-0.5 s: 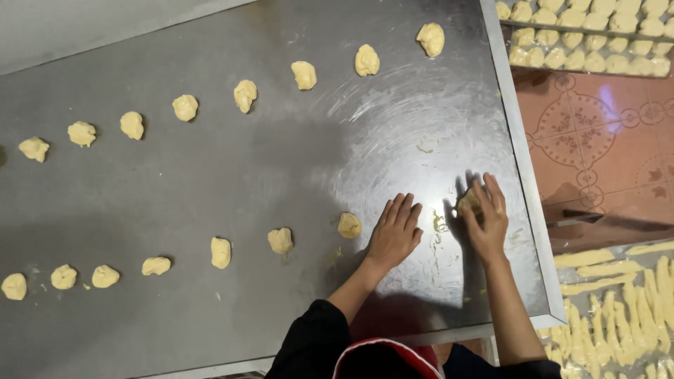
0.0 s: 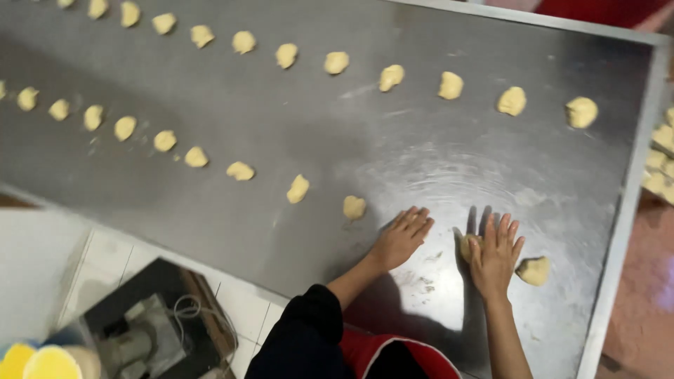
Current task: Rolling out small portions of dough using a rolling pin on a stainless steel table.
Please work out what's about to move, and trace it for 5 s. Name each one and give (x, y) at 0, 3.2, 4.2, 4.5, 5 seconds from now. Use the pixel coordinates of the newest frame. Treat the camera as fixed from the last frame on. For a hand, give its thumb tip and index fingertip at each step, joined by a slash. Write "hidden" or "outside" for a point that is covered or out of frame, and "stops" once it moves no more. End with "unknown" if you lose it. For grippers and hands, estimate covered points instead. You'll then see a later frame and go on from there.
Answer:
dark wooden rolling pin: hidden hidden (354, 339) (408, 315) (435, 317)
clear plastic sheet: hidden hidden (554, 46) (554, 46) (579, 147)
right hand: (474, 239)/(494, 217) (43, 335)/(13, 318) outside/(380, 367) (426, 342)/(435, 322) (457, 351)/(470, 316)

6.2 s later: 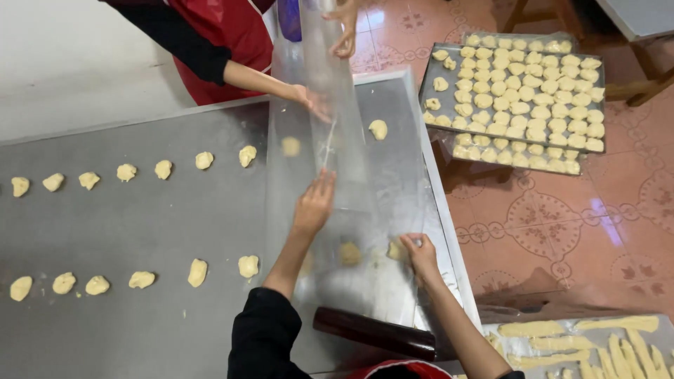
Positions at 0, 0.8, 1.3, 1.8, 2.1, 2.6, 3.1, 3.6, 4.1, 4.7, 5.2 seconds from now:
clear plastic sheet: (326, 168) (241, 205) (233, 207) (215, 214) (201, 221) (204, 209) (195, 236) (180, 248) (195, 251) (188, 235) (224, 218)
left hand: (321, 198)/(332, 172) (285, 305)/(274, 278) (206, 264)/(204, 253) (266, 335)/(268, 316) (244, 322)/(243, 313) (208, 321)/(210, 311) (315, 342)/(321, 319) (369, 334)/(357, 293) (393, 323)/(380, 281) (345, 277)/(343, 257) (410, 278)/(434, 277)
right hand: (400, 236)/(404, 238) (417, 215)/(423, 207) (422, 121)/(426, 110) (466, 238)/(453, 244) (440, 171)/(434, 180) (444, 70)/(446, 50) (426, 174)/(421, 163) (369, 174)/(385, 175) (331, 179)/(351, 181) (343, 138)/(354, 150) (443, 133)/(451, 145)

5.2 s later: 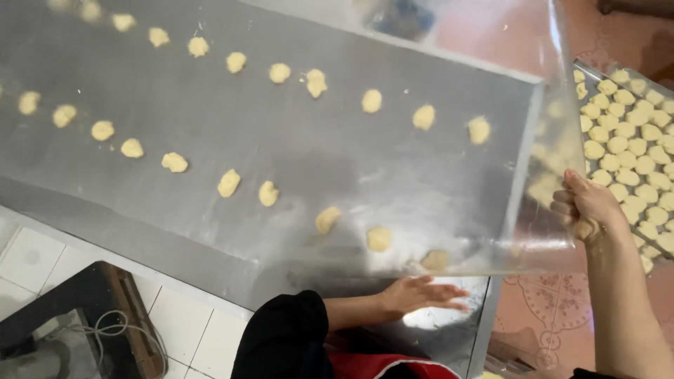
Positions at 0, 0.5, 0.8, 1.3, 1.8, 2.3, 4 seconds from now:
dark wooden rolling pin: (363, 341) (363, 341) (363, 341) hidden hidden hidden (478, 274)
clear plastic sheet: (290, 142) (297, 160) (278, 164) (293, 154) (312, 152) (315, 154) (254, 146)
left hand: (438, 290)/(468, 305) (413, 327)/(415, 329) (423, 329)/(433, 343) (445, 273)/(452, 244) (448, 277)/(458, 253) (446, 277)/(458, 255) (402, 232)/(396, 205)
right hand: (569, 168)/(573, 187) (600, 180)/(602, 201) (551, 201)/(556, 220) (534, 204)/(523, 215) (561, 139)/(570, 115) (555, 141)/(566, 131) (465, 282)/(511, 272)

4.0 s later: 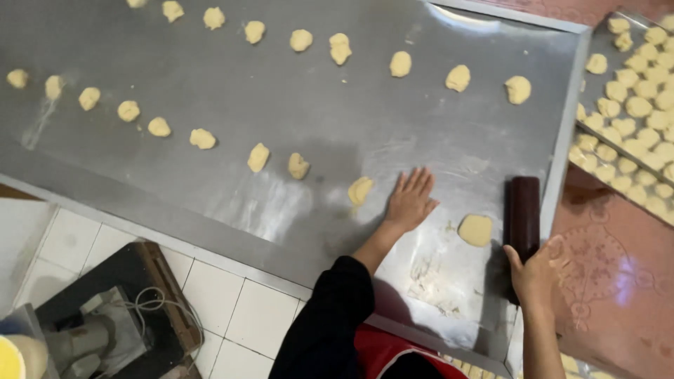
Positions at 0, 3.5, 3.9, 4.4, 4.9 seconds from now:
dark wooden rolling pin: (523, 237) (478, 227) (478, 227) (501, 220) (486, 222)
left hand: (438, 198)/(431, 170) (130, 111)/(108, 88) (235, 148)/(220, 121) (361, 215)/(362, 198) (465, 197)/(446, 189)
right hand: (506, 247)/(558, 235) (203, 361)/(216, 365) (391, 292)/(411, 289) (481, 230)/(506, 206) (500, 211)/(510, 219)

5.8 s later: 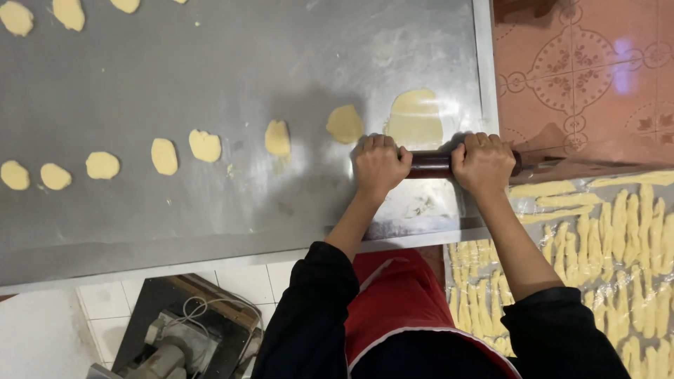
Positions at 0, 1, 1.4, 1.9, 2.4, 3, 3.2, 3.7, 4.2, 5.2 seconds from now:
dark wooden rolling pin: (435, 164) (423, 124) (411, 70) (407, 147) (351, 142) (339, 147) (343, 169) (363, 164) (332, 72) (275, 144)
left hand: (400, 149)/(388, 147) (425, 85)/(417, 80) (397, 32)/(389, 33) (376, 127)/(367, 128) (317, 120)/(313, 128) (305, 135)/(300, 135) (312, 160)/(307, 159) (350, 130)/(345, 123) (307, 55)/(300, 52) (239, 136)/(237, 140)
right hand: (462, 148)/(469, 148) (437, 150)/(449, 156) (442, 81)/(453, 83) (441, 137)/(449, 136) (386, 121)/(392, 122) (377, 125)/(382, 124) (379, 156)/(384, 151) (394, 175)/(398, 170) (371, 65)/(379, 66) (302, 123)/(310, 123)

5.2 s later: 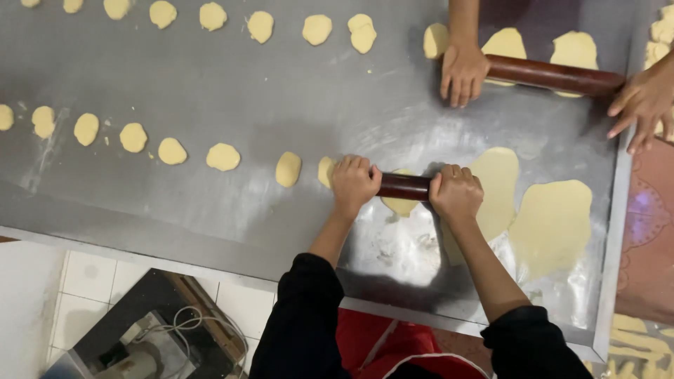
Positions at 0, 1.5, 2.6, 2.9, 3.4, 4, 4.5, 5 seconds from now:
dark wooden rolling pin: (405, 186) (423, 272) (363, 256) (374, 194) (347, 160) (334, 247) (346, 186) (345, 224)
left hand: (372, 167)/(366, 170) (401, 232)/(394, 227) (336, 250)/(333, 248) (347, 208)/(345, 209) (322, 144)/(316, 146) (304, 228)/(300, 227) (325, 164)/(320, 162) (330, 192)/(325, 187)
right hand: (436, 176)/(443, 178) (450, 273)/(454, 278) (386, 230)/(393, 228) (391, 168)/(393, 164) (370, 145)/(377, 146) (342, 235)/(350, 239) (352, 176)/(360, 180) (343, 230)/(362, 212)

